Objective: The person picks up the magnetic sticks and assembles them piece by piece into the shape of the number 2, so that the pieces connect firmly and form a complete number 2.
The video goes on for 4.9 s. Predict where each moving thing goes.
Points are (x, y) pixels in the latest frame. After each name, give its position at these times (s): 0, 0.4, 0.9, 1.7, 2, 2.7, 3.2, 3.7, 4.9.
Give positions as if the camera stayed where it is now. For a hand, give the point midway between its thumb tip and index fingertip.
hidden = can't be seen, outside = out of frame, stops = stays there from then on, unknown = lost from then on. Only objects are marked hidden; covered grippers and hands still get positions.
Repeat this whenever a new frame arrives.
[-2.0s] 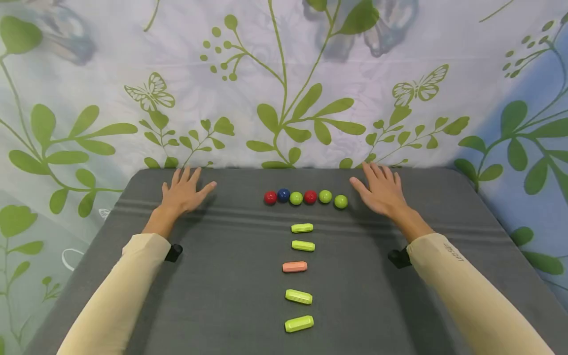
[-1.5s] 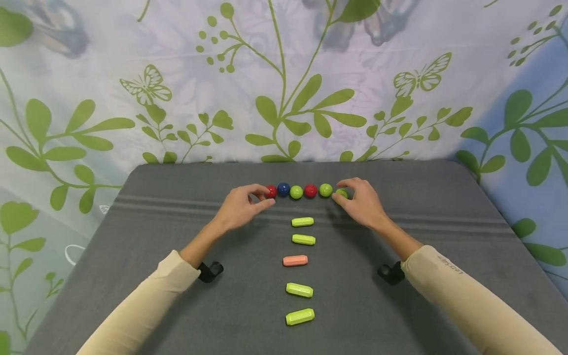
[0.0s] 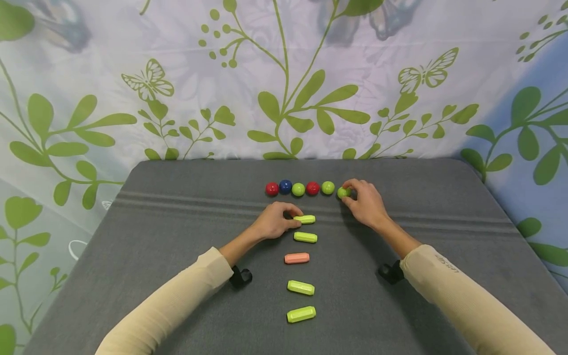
green magnetic ball: (343, 193) (342, 194) (339, 196) (324, 214) stops
left hand: (305, 221) (305, 221) (306, 221) (306, 221) (306, 221) (305, 221) (306, 218) (305, 215) (289, 192)
right hand: (348, 193) (348, 193) (343, 195) (327, 215) stops

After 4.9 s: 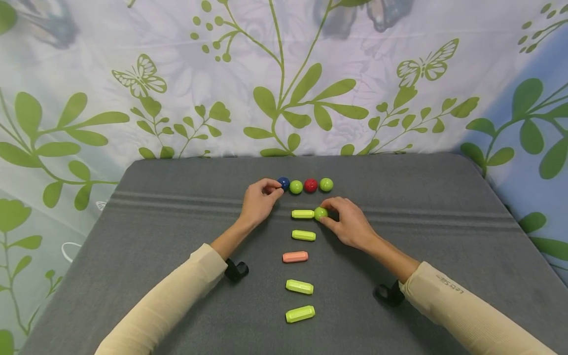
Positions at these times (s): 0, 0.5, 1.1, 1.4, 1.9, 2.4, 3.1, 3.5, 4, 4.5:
red magnetic ball: hidden (269, 186) (268, 187) (267, 187) (266, 194) (281, 210) stops
left hand: (286, 190) (276, 183) (275, 185) (274, 185) (273, 193) (287, 210) stops

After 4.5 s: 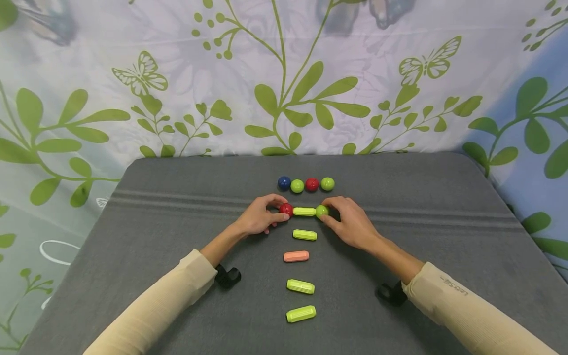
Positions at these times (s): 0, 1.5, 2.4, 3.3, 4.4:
yellow-green magnetic stick: (304, 235) (317, 237) (324, 231) stops
right hand: (325, 212) (324, 239) (329, 230) (331, 226) (326, 226)

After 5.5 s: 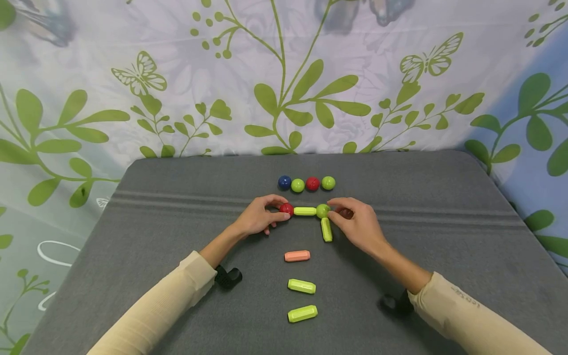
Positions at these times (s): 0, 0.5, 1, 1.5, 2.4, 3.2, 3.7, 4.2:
green magnetic ball: (328, 182) (328, 182) (328, 183) (327, 183) (332, 190) (331, 218) (331, 235) (331, 245)
right hand: (333, 209) (335, 185) (330, 179) (330, 181) (335, 188) (334, 218) (333, 236) (332, 247)

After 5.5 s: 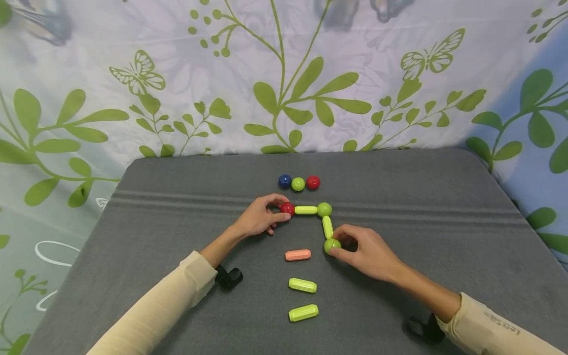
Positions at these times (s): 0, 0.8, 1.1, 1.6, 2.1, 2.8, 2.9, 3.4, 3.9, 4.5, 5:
right hand: (334, 248) (322, 235) (323, 235) (324, 235) (323, 236) (327, 241) (330, 243) (334, 249) stops

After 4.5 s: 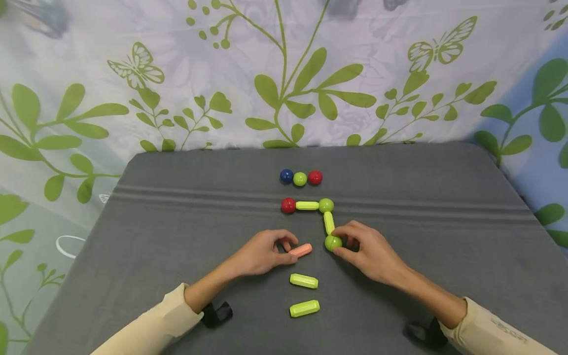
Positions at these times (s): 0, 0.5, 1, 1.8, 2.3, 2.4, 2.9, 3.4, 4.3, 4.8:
salmon-pink magnetic stick: (300, 251) (300, 252) (300, 250) (312, 245) stops
left hand: (302, 253) (301, 256) (303, 252) (311, 244) (311, 243) (311, 242) (309, 243) (310, 243) (292, 189) (289, 169)

